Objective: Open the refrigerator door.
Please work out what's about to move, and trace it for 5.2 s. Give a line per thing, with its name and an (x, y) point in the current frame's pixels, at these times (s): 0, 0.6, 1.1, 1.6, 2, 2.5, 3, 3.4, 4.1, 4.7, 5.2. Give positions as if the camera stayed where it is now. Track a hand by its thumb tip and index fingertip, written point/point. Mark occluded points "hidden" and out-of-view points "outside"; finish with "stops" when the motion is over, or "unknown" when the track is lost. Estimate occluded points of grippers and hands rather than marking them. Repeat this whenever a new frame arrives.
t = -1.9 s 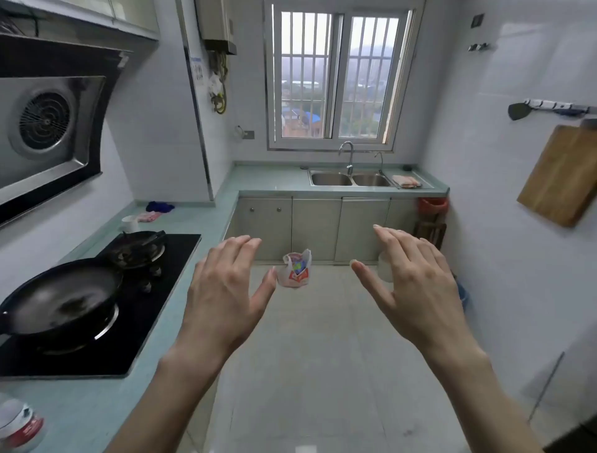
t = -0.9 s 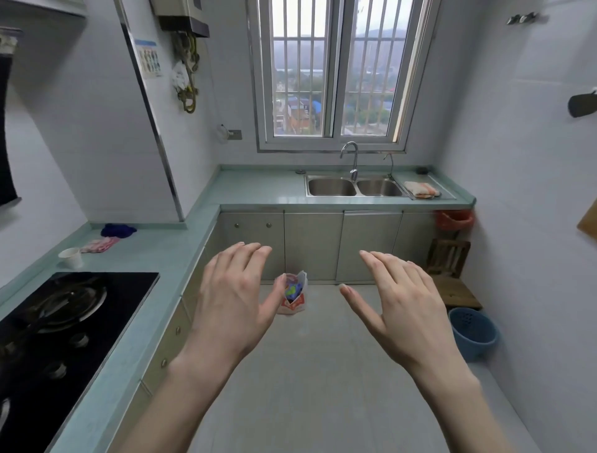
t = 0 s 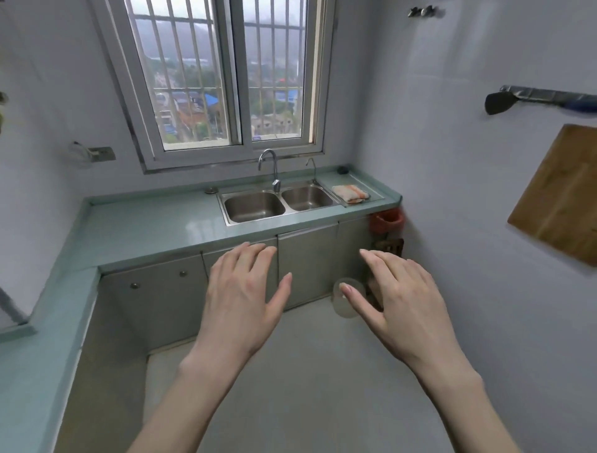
left hand: (283, 277)/(268, 254) (364, 230)/(356, 214) (442, 214)/(437, 202) (544, 221)/(542, 211) outside outside outside outside outside outside outside
right hand: (349, 284)/(366, 255) (411, 237)/(427, 223) (488, 226)/(511, 221) outside outside outside outside outside outside outside outside

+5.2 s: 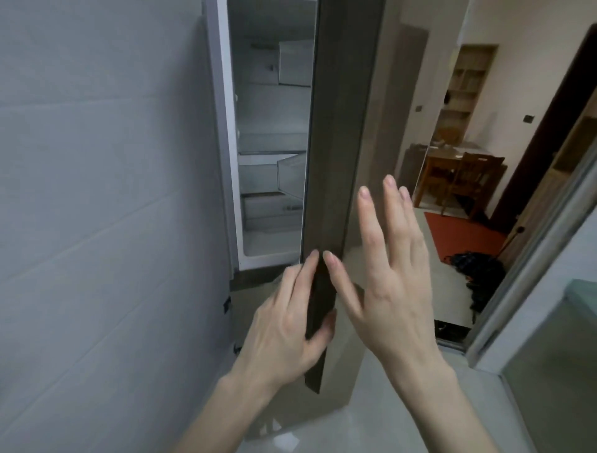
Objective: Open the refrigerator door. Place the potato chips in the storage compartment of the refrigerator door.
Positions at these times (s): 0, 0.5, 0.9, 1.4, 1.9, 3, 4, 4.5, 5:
steel upper refrigerator door: (359, 168) (494, 172) (578, 167) outside (595, 148) (523, 145) hidden hidden hidden
left hand: (335, 313)/(318, 251) (379, 284)/(370, 240) (478, 258)/(451, 197) (546, 242)/(550, 195) (568, 224)/(574, 181) (567, 248)/(574, 223) unknown
right hand: (334, 250)/(370, 193) (427, 248)/(476, 196) (544, 260)/outside (582, 244)/outside outside outside unknown

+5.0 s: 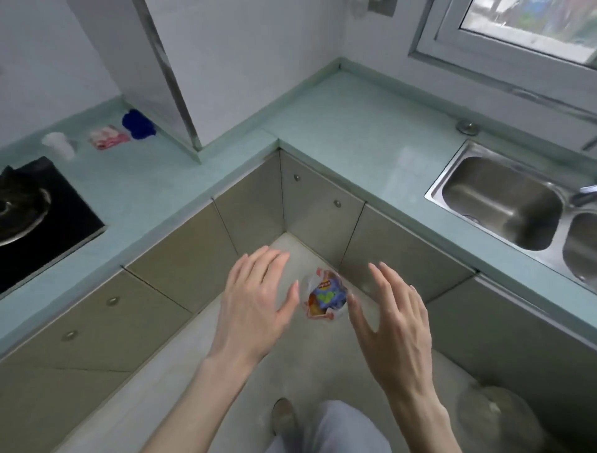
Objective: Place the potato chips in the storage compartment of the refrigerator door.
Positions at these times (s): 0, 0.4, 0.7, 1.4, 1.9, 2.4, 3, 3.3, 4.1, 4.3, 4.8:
blue Lay's potato chip bag: (328, 293) (328, 293) (328, 293) (326, 291) (326, 294) (327, 298) (333, 288) (335, 265) (299, 211) (275, 207) (146, 268)
left hand: (293, 282)/(283, 257) (312, 263)/(305, 250) (323, 269)/(319, 260) (324, 291)/(324, 289) (324, 295)/(320, 292) (324, 293)/(319, 291) (322, 272)/(328, 283) (321, 244)/(333, 258) (271, 199)/(279, 193) (245, 197)/(250, 188) (92, 291)/(62, 277)
right hand: (355, 299)/(374, 269) (348, 271)/(361, 254) (342, 268)/(350, 258) (329, 288)/(331, 284) (329, 289)/(334, 288) (329, 288)/(336, 291) (344, 271)/(346, 272) (351, 249)/(353, 249) (334, 172)/(314, 198) (310, 159)/(298, 189) (148, 204)/(124, 215)

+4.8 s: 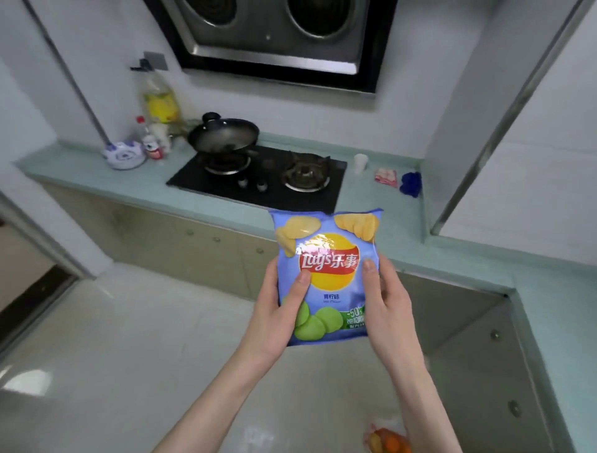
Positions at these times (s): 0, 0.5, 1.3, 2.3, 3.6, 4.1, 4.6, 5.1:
blue Lay's potato chip bag: (326, 276) (91, 283) outside outside outside outside stops
left hand: (307, 272)/(304, 250) (28, 288)/(29, 265) outside outside outside outside outside outside
right hand: (371, 260)/(353, 250) (117, 248)/(106, 236) outside outside outside outside outside outside

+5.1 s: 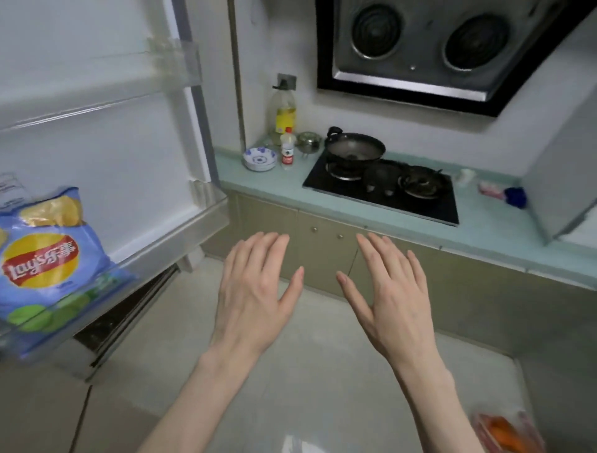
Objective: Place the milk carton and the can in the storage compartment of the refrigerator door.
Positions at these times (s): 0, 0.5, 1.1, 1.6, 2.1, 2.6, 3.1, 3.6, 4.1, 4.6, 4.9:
white and green milk carton: hidden hidden hidden hidden (542, 443) (542, 443) (527, 450) outside outside (521, 444) (553, 427)
purple-blue drink can: hidden hidden hidden outside outside outside outside outside outside (532, 449) (578, 447)
left hand: (295, 267)/(279, 239) (533, 314)/(515, 282) outside outside outside/(595, 384) (547, 430)/(547, 426) (516, 445)/(525, 444) outside outside (514, 444)/(522, 439) (546, 432)/(549, 423)
right hand: (345, 274)/(363, 239) outside outside outside outside (556, 440)/(569, 439) outside/(524, 448) outside/(513, 448) outside/(510, 450) outside/(539, 443) outside/(587, 444)

